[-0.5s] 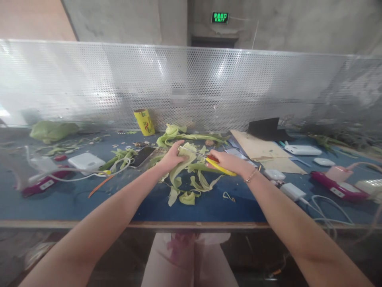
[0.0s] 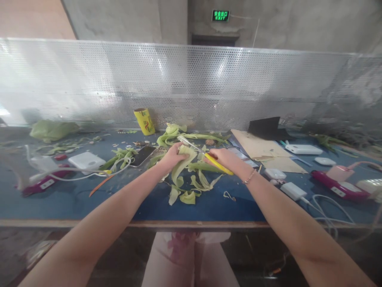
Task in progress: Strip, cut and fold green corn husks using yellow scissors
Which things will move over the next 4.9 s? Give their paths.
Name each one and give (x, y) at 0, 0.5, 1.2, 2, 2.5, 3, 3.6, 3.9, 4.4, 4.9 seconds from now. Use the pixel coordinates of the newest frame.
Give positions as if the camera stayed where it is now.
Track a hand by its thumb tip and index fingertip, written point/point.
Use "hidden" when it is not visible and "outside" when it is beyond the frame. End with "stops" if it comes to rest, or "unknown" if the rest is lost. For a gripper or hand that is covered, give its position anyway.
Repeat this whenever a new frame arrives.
yellow and red scissors: (213, 160) (216, 165) hidden hidden (231, 165) stops
pale green corn husk: (183, 160) (185, 160) (196, 167) (200, 174) (202, 175) (202, 177) (203, 177) (201, 176) (197, 177) (190, 176)
left hand: (191, 155)/(188, 144) (186, 147)/(184, 145) (195, 151)/(195, 154) (200, 159)/(196, 164) (199, 156)/(195, 161) (195, 157)/(195, 161) (192, 161)/(196, 163) (195, 156)/(194, 160) (200, 157)/(196, 164) (197, 154)/(193, 162)
right hand: (203, 160)/(212, 161) (213, 161)/(218, 163) (196, 167)/(197, 164) (198, 156)/(198, 158) (200, 154)/(199, 156) (198, 157)/(197, 161) (199, 160)/(198, 166) (200, 160)/(197, 164) (198, 159)/(201, 161) (197, 162)/(195, 166)

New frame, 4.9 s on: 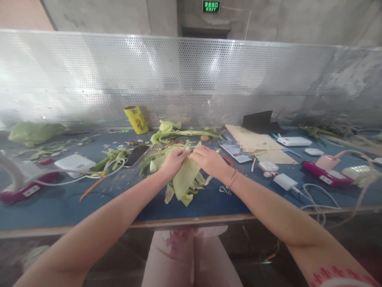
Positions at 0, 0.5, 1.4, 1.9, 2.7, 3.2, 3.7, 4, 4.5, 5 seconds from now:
left hand: (192, 151)/(188, 160) (192, 150)/(191, 156) (188, 149)/(184, 157) (192, 153)/(189, 153) (193, 152)/(191, 154) (191, 153)/(190, 154) (193, 155)/(192, 156) (192, 153)/(190, 156) (189, 149)/(186, 152) (189, 146)/(184, 149)
right hand: (192, 159)/(190, 163) (195, 153)/(193, 150) (191, 158)/(192, 151) (192, 158)/(196, 159) (193, 155)/(193, 153) (193, 156)/(195, 162) (194, 158)/(199, 162) (194, 156)/(198, 163) (192, 158)/(191, 155) (191, 155)/(194, 151)

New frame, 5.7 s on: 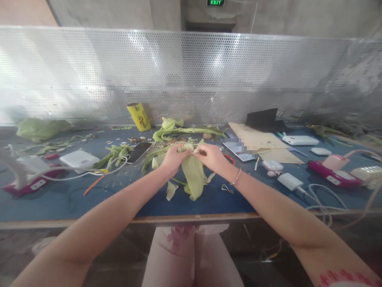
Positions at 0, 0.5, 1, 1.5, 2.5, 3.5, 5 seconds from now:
pale green corn husk: (193, 170) (191, 169) (194, 164) (196, 160) (196, 157) (193, 164) (195, 160)
right hand: (194, 154)/(199, 158) (198, 157)/(195, 160) (195, 150)/(198, 154) (199, 146)/(199, 147) (200, 145)/(200, 147) (195, 154)/(195, 159) (196, 150)/(195, 148)

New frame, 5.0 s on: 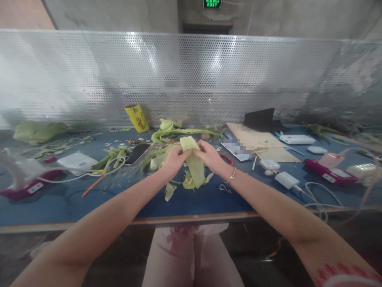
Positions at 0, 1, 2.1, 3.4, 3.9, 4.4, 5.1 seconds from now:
pale green corn husk: (193, 160) (190, 160) (193, 163) (196, 149) (199, 148) (193, 150) (191, 149)
left hand: (194, 150)/(193, 148) (192, 148)/(190, 149) (192, 148)/(188, 153) (196, 158)/(193, 155) (191, 154)/(193, 150) (190, 151)/(191, 152) (191, 148)/(187, 151)
right hand: (193, 151)/(193, 149) (191, 152)/(192, 148) (198, 154)/(190, 156) (198, 150)/(197, 148) (202, 148)/(204, 135) (196, 157)/(194, 148) (194, 155)/(194, 150)

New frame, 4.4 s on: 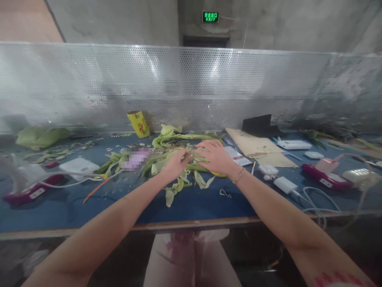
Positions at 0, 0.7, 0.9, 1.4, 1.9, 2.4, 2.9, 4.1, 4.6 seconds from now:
pale green corn husk: (193, 155) (192, 154) (192, 152) (191, 154) (192, 160) (192, 163) (194, 163) (192, 145) (202, 149)
left hand: (191, 156)/(192, 157) (191, 153)/(187, 156) (191, 153)/(187, 155) (191, 153)/(187, 156) (189, 157)/(187, 159) (187, 164)/(191, 166) (191, 170)/(194, 173) (188, 154)/(186, 152) (196, 162)/(192, 163)
right hand: (197, 162)/(194, 153) (195, 160)/(195, 155) (197, 158)/(196, 157) (200, 156)/(196, 156) (200, 157)/(196, 159) (196, 164)/(193, 165) (200, 164)/(195, 166) (201, 148)/(205, 154) (193, 156)/(195, 155)

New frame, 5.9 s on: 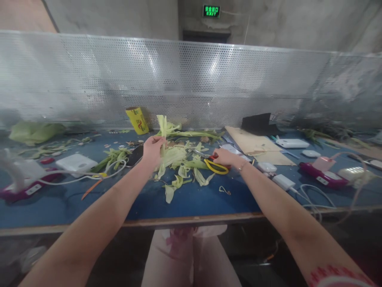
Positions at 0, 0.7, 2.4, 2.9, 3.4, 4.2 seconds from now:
pale green corn husk: (162, 130) (170, 133) (182, 140) (186, 141) (197, 146) (200, 159)
left hand: (167, 137)/(161, 139) (173, 142)/(169, 144) (180, 149)/(176, 149) (184, 150)/(179, 151) (190, 154)/(188, 152) (197, 162)/(194, 160)
right hand: (215, 161)/(214, 159) (187, 156)/(189, 158) (221, 150)/(216, 144) (201, 159)/(201, 161) (188, 168)/(188, 171) (197, 149)/(196, 150)

